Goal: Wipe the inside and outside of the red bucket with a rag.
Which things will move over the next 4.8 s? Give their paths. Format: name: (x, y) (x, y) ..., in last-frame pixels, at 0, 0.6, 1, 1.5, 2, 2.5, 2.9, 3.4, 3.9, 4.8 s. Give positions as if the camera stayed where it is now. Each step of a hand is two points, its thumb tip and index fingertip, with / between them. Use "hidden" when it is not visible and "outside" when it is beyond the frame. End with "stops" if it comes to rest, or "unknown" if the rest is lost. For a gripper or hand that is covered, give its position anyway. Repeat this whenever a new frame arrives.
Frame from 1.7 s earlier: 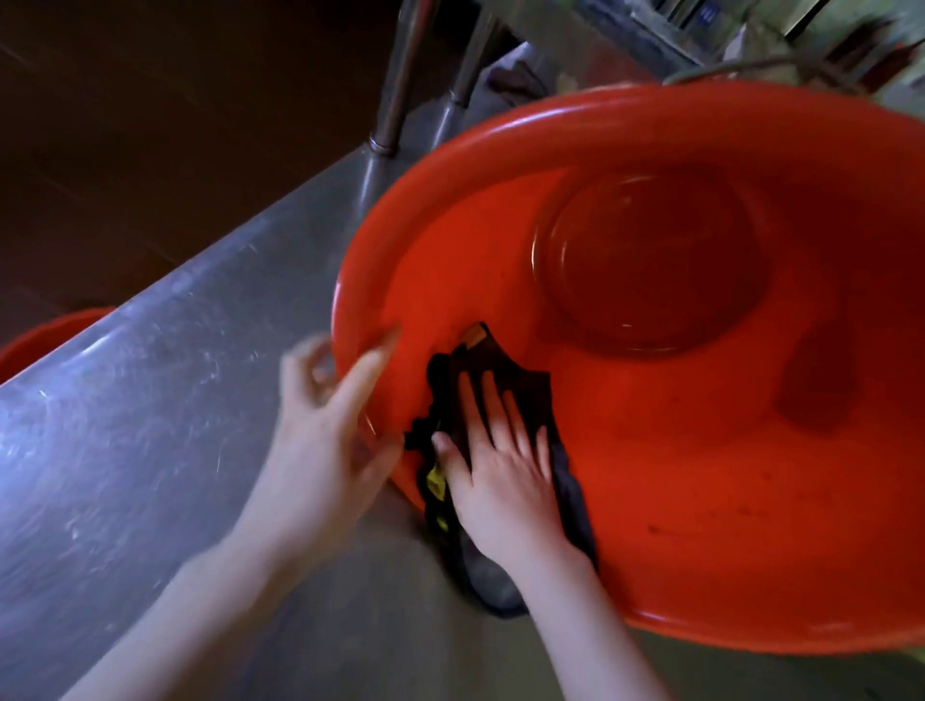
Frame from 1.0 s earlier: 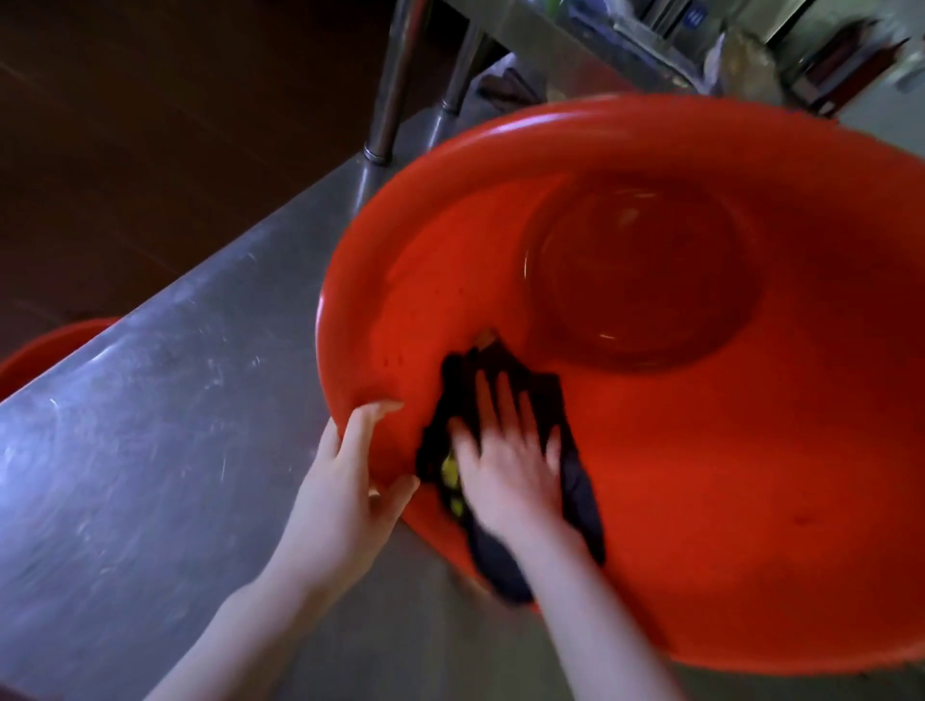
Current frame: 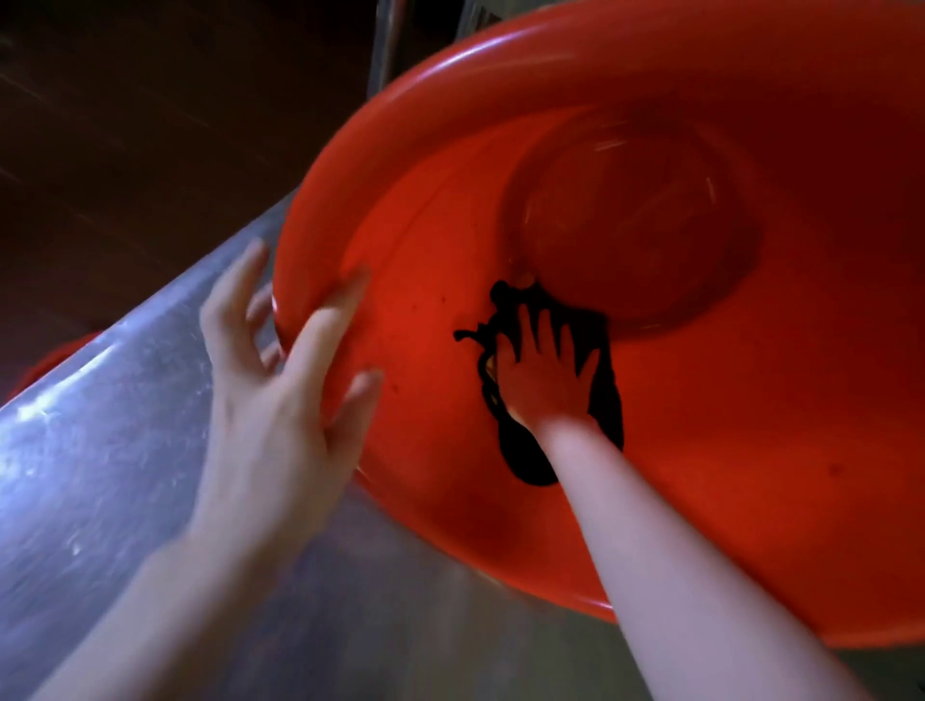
red bucket with wire handle: (629, 311) (590, 288) (583, 263) (586, 272) (679, 372) (729, 416) (700, 350) (671, 331) (660, 336) (634, 319)
black and yellow rag: (549, 379) (473, 477) (533, 353) (514, 350) (612, 422) (562, 505) (561, 444) (555, 367) (576, 392) (493, 463)
left hand: (377, 366)/(358, 286) (384, 455)/(365, 390) (409, 449)/(386, 387) (412, 449)/(393, 389) (412, 390)/(426, 283) (471, 493)/(469, 402) (477, 488)/(460, 401) (471, 490)/(455, 404) (354, 382)/(383, 297) (410, 468)/(404, 399)
right hand: (504, 338)/(526, 305) (404, 453)/(429, 391) (482, 314)/(506, 285) (475, 307)/(501, 282) (560, 379)/(580, 344) (500, 455)/(533, 401) (513, 391)/(546, 351) (526, 320)/(550, 298) (531, 352)/(552, 320) (433, 423)/(465, 364)

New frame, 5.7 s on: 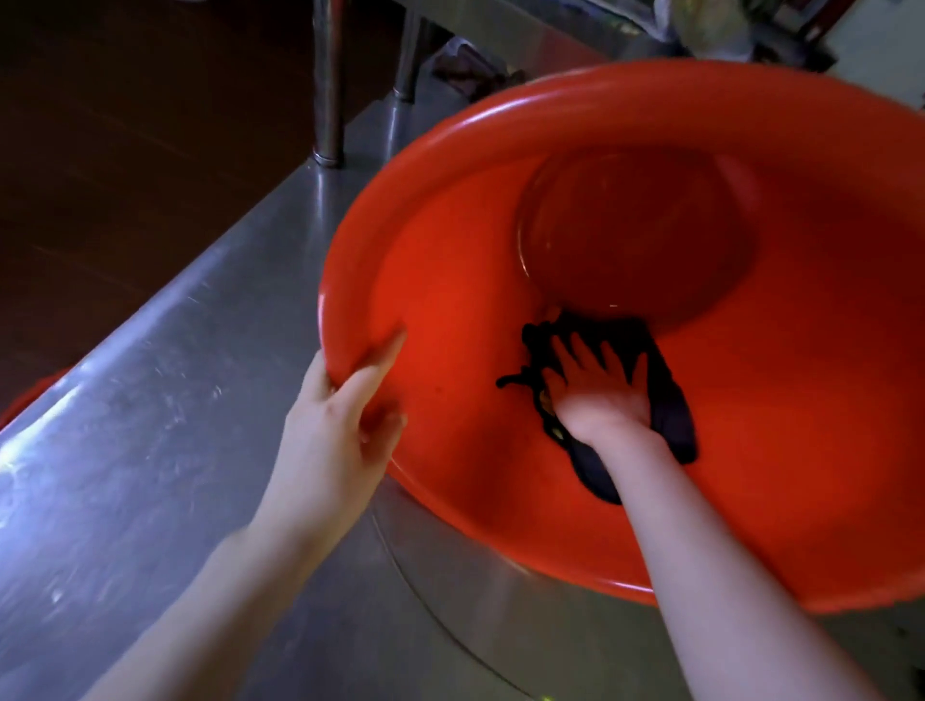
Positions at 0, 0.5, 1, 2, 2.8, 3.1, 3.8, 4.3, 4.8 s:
red bucket with wire handle: (636, 325) (641, 338) (682, 397) (751, 320) (574, 58) (559, 25) (553, 74) (559, 81) (590, 88)
black and yellow rag: (607, 402) (569, 397) (469, 488) (464, 402) (458, 221) (418, 202) (493, 276) (395, 270) (526, 153)
left hand: (395, 417)/(402, 329) (410, 461)/(420, 389) (372, 426)/(410, 335) (473, 17)/outside outside outside outside outside outside
right hand: (549, 369)/(556, 333) (526, 358)/(547, 328) (461, 424)/(473, 369) (480, 359)/(441, 306) (415, 285)/(435, 230) (381, 244)/(373, 197) (480, 279)/(487, 253) (376, 282)/(373, 255) (514, 181)/(522, 127)

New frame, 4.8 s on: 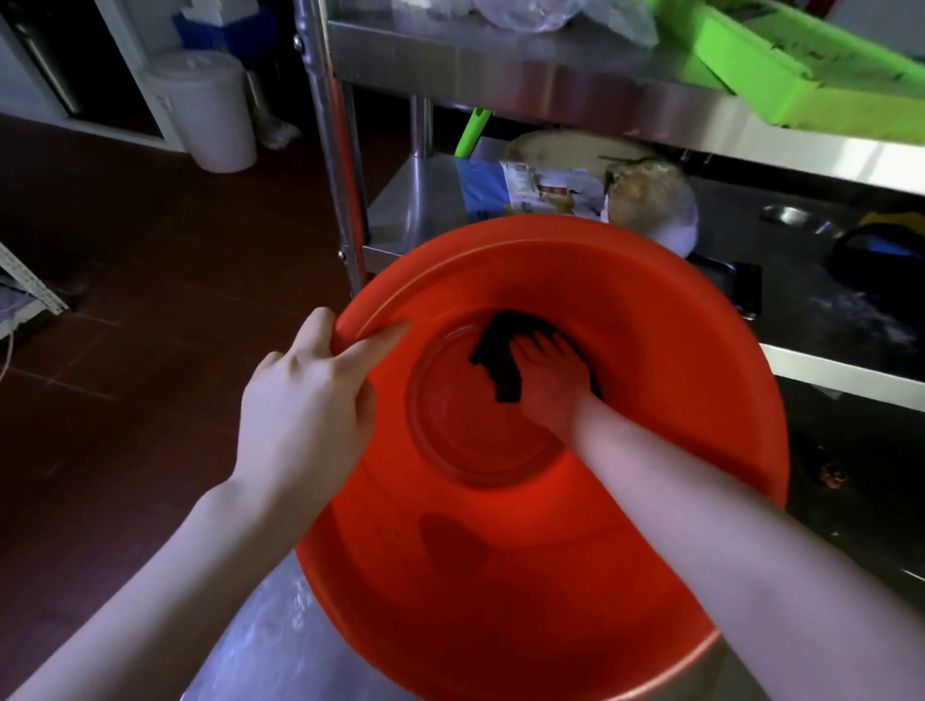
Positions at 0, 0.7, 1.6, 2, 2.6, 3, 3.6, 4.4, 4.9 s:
red bucket with wire handle: (538, 455) (582, 448) (541, 447) (532, 459) (565, 471) (581, 477) (571, 490) (464, 468) (465, 536)
black and yellow rag: (523, 354) (522, 459) (515, 369) (521, 403) (530, 455) (526, 366) (486, 492) (776, 559) (747, 610)
left hand: (352, 379)/(401, 315) (384, 411)/(410, 337) (343, 390)/(382, 327) (339, 393)/(377, 330) (370, 413)/(407, 347) (376, 419)/(415, 354) (366, 437)/(400, 370) (419, 488)/(368, 403) (438, 690)/(411, 514)
right hand: (518, 381)/(517, 332) (491, 509)/(471, 494) (499, 391)/(493, 341) unknown

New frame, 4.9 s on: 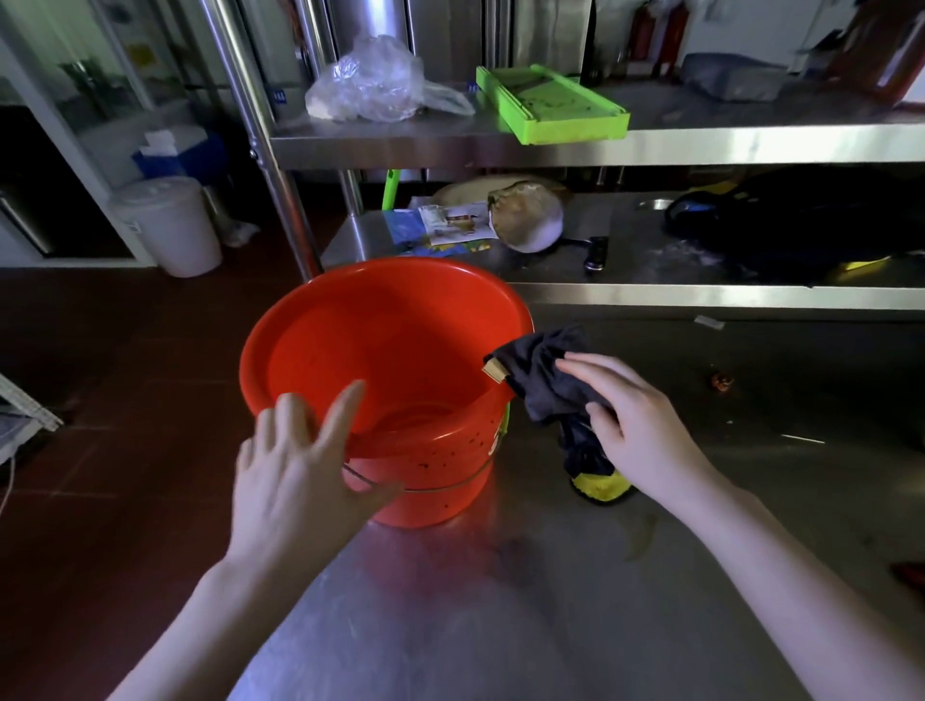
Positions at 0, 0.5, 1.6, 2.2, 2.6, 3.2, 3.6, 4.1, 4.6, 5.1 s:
red bucket with wire handle: (393, 390) (400, 390) (431, 442) (432, 434) (420, 432) (423, 430) (424, 422) (427, 430) (429, 397) (429, 397)
black and yellow rag: (567, 402) (595, 387) (412, 415) (413, 402) (528, 405) (543, 408) (400, 426) (400, 430) (414, 414) (451, 379)
left hand: (397, 487)/(358, 379) (433, 431)/(445, 379) (330, 342)/(319, 292) (328, 330)/(318, 282) (323, 335)/(308, 286) (318, 340)/(297, 292) (306, 420)/(281, 364) (304, 327)/(295, 281) (319, 349)/(314, 300) (315, 378)/(306, 329)
right hand: (594, 404)/(558, 361) (623, 391)/(594, 340) (349, 380)/(361, 343) (351, 367)/(376, 335) (506, 348)/(521, 343) (530, 355)/(546, 346) (341, 433)/(351, 380) (346, 420)/(361, 368) (369, 429)/(382, 374) (413, 347)/(425, 324)

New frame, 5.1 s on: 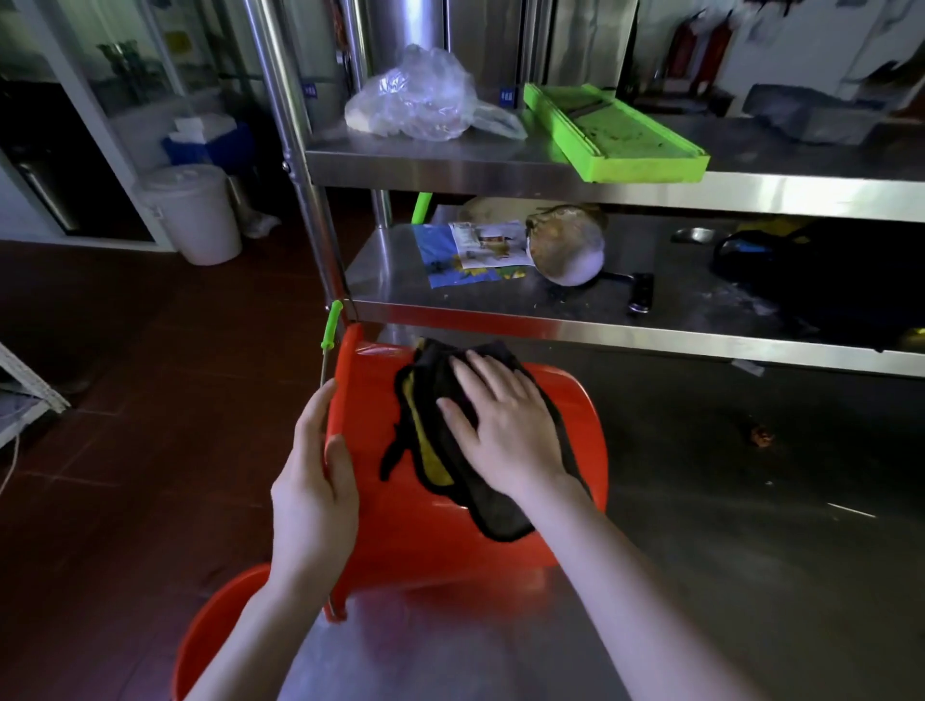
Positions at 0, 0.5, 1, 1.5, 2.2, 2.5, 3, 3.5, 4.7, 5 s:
red bucket with wire handle: (465, 465) (457, 470) (431, 482) (435, 497) (446, 438) (450, 445) (452, 446) (455, 453) (433, 484) (429, 480)
black and yellow rag: (484, 434) (433, 437) (505, 440) (395, 515) (416, 462) (425, 409) (425, 473) (440, 421) (423, 452) (402, 492)
left hand: (339, 434)/(333, 381) (331, 444)/(327, 387) (313, 524)/(306, 467) (352, 357)/(316, 298) (336, 437)/(334, 377) (332, 472)/(328, 412) (362, 342)/(346, 299) (351, 370)/(350, 323) (321, 448)/(322, 393) (314, 371)/(309, 339)
right hand: (446, 398)/(458, 367) (380, 403)/(402, 364) (468, 378)/(486, 374) (350, 533)/(362, 460) (371, 476)/(398, 416) (387, 353)/(410, 332) (374, 495)/(384, 429) (390, 386)/(407, 350) (363, 423)/(385, 374) (352, 495)/(372, 424)

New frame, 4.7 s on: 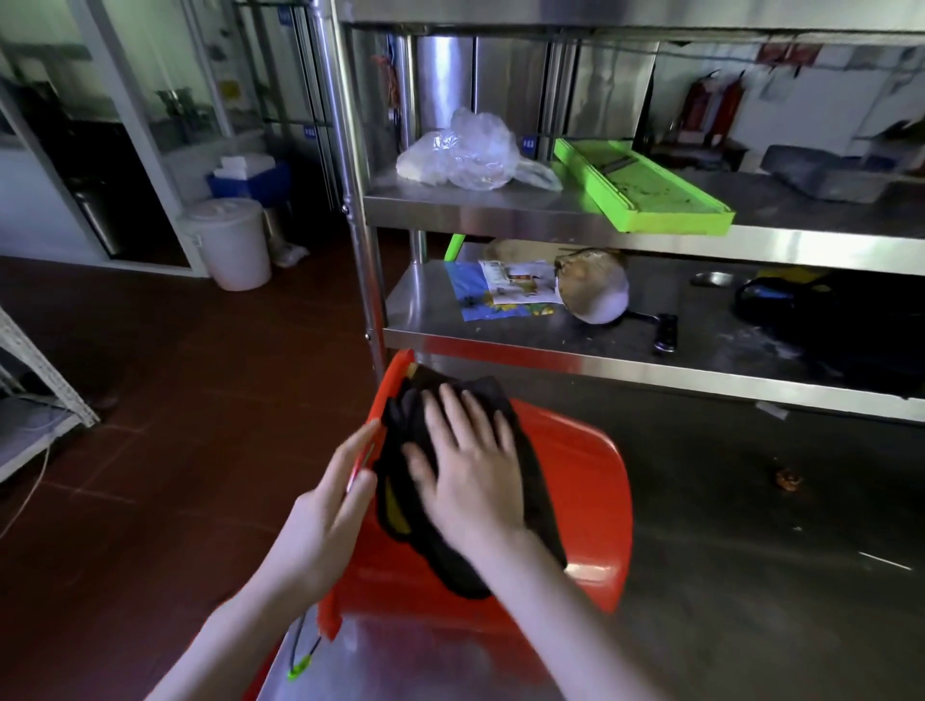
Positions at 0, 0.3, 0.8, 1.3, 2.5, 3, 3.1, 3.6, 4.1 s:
black and yellow rag: (465, 474) (445, 512) (446, 474) (503, 477) (569, 479) (450, 508) (455, 512) (470, 477) (554, 482)
left hand: (378, 465)/(382, 414) (370, 394)/(364, 365) (361, 460)/(357, 415) (352, 512)/(348, 457) (367, 534)/(366, 477) (387, 396)/(381, 369) (396, 379)/(396, 352) (383, 478)/(386, 427) (364, 524)/(365, 464)
right hand: (412, 444)/(431, 400) (398, 513)/(418, 446) (391, 438)/(414, 398) (461, 423)/(481, 402) (550, 410)/(563, 409) (395, 495)/(414, 435) (401, 505)/(421, 443) (407, 439)/(430, 401) (521, 412)/(534, 402)

